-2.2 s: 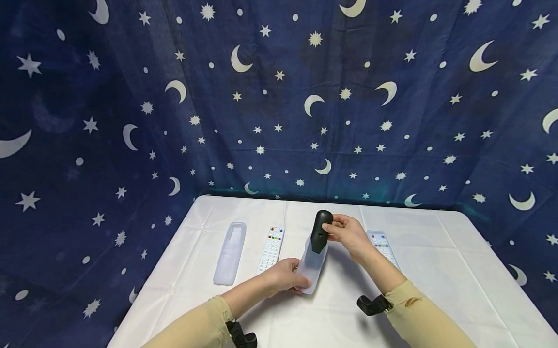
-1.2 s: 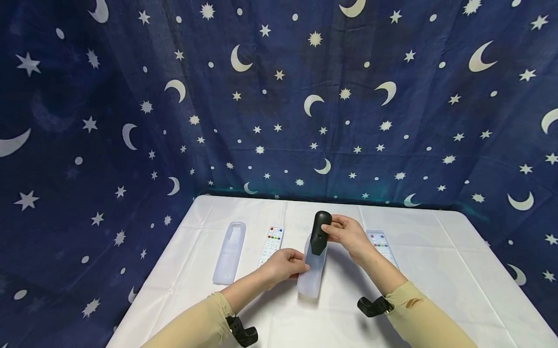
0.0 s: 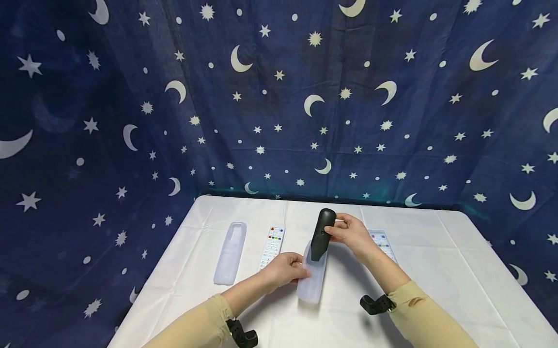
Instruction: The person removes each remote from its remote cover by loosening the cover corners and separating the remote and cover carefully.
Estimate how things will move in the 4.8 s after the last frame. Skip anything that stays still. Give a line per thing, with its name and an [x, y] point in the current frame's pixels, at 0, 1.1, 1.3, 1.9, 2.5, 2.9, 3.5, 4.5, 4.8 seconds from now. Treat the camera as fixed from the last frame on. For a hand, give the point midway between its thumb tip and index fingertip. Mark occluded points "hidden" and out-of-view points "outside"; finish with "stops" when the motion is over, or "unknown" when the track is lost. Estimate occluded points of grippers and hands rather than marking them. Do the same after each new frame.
black remote: [322, 236] [334, 226] [335, 229] [334, 236] [333, 253] [332, 266] [334, 267] stops
short translucent remote cover: [313, 273] [301, 265] [301, 263] [301, 261] [303, 262] [303, 264] [301, 266] [308, 265] [308, 265]
left hand: [313, 273] [303, 264] [303, 263] [303, 258] [301, 255] [301, 257] [296, 255] [326, 241] [345, 241]
right hand: [329, 224] [341, 219] [342, 225] [341, 238] [337, 258] [333, 275] [336, 278] [375, 249] [388, 243]

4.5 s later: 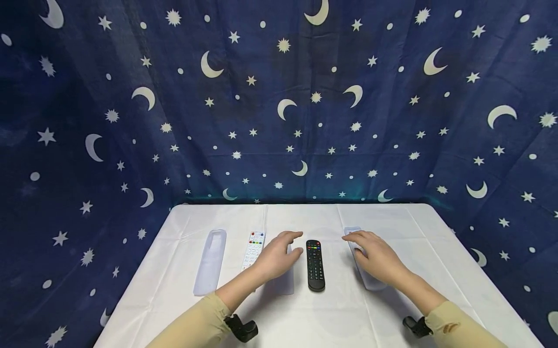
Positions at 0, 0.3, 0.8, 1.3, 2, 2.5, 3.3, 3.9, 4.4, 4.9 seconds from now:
white remote: [363, 260] [363, 260] [363, 260] [367, 259] [365, 259] [362, 249] [361, 234] [364, 234] [365, 234] [375, 244]
long translucent remote cover: [363, 261] [363, 261] [363, 261] [367, 260] [365, 259] [362, 250] [362, 235] [364, 235] [366, 235] [376, 244]
left hand: [304, 241] [322, 240] [352, 247] [359, 250] [360, 259] [357, 244] [358, 232] [360, 234] [361, 236] [367, 247]
right hand: [351, 245] [363, 238] [376, 241] [378, 249] [372, 254] [369, 244] [369, 233] [369, 236] [375, 235] [376, 241]

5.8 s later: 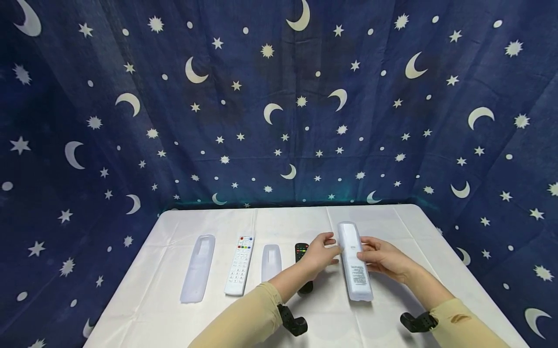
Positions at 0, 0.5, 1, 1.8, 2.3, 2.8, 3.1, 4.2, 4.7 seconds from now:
white remote: [354, 260] [347, 249] [348, 249] [349, 250] [350, 251] [350, 252] [350, 254] stops
long translucent remote cover: [354, 262] [347, 251] [348, 250] [349, 252] [350, 253] [350, 254] [350, 256] stops
left hand: [342, 242] [344, 238] [345, 238] [348, 221] [348, 220] [347, 220] [346, 221] [347, 226] [346, 231]
right hand: [359, 248] [354, 240] [358, 219] [357, 220] [357, 221] [359, 221] [359, 221] [362, 227] [362, 226]

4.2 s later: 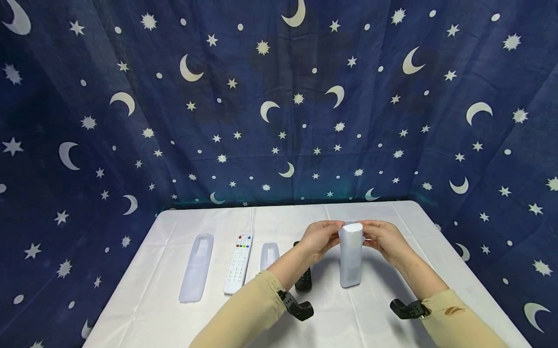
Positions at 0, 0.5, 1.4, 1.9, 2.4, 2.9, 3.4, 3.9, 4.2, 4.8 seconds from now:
left hand: [345, 224] [344, 229] [343, 249] [344, 254] [349, 255] [349, 253] [348, 252] [351, 257] [352, 260] [350, 265]
right hand: [360, 225] [360, 224] [360, 249] [360, 250] [362, 246] [364, 240] [360, 224] [356, 222] stops

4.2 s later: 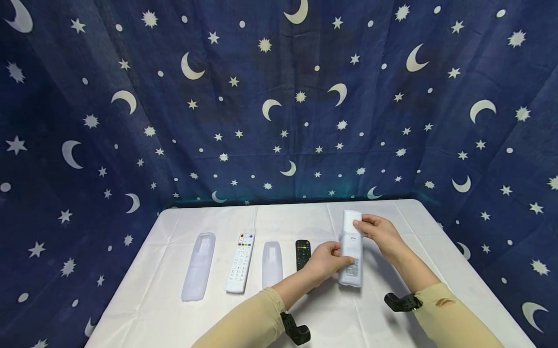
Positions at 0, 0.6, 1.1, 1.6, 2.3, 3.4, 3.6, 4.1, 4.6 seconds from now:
long translucent remote cover: [350, 261] [350, 265] [349, 267] [350, 264] [351, 270] [344, 274] [344, 275] [348, 282] [349, 278]
left hand: [354, 258] [352, 264] [351, 267] [342, 245] [342, 247] [354, 249] [352, 251] [357, 268] [340, 256]

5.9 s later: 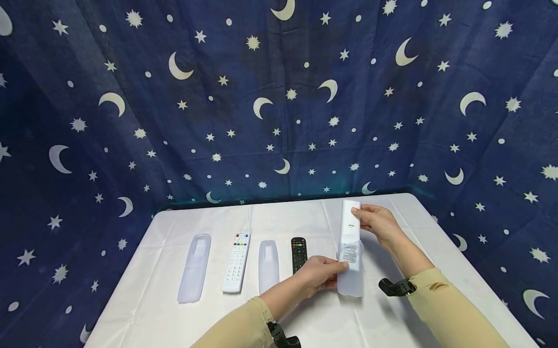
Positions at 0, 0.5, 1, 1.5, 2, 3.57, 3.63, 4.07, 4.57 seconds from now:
white remote: [350, 235] [348, 236] [344, 237] [343, 241] [342, 243] [342, 236] [341, 236] [342, 234] [363, 209]
long translucent remote cover: [350, 270] [348, 271] [343, 279] [346, 281] [344, 283] stops
left hand: [349, 271] [350, 274] [350, 267] [347, 256] [346, 264] [342, 265] [342, 265] [340, 264] [342, 269]
right hand: [357, 209] [354, 209] [352, 211] [347, 218] [346, 221] [347, 216] [347, 216] [347, 215] [376, 193]

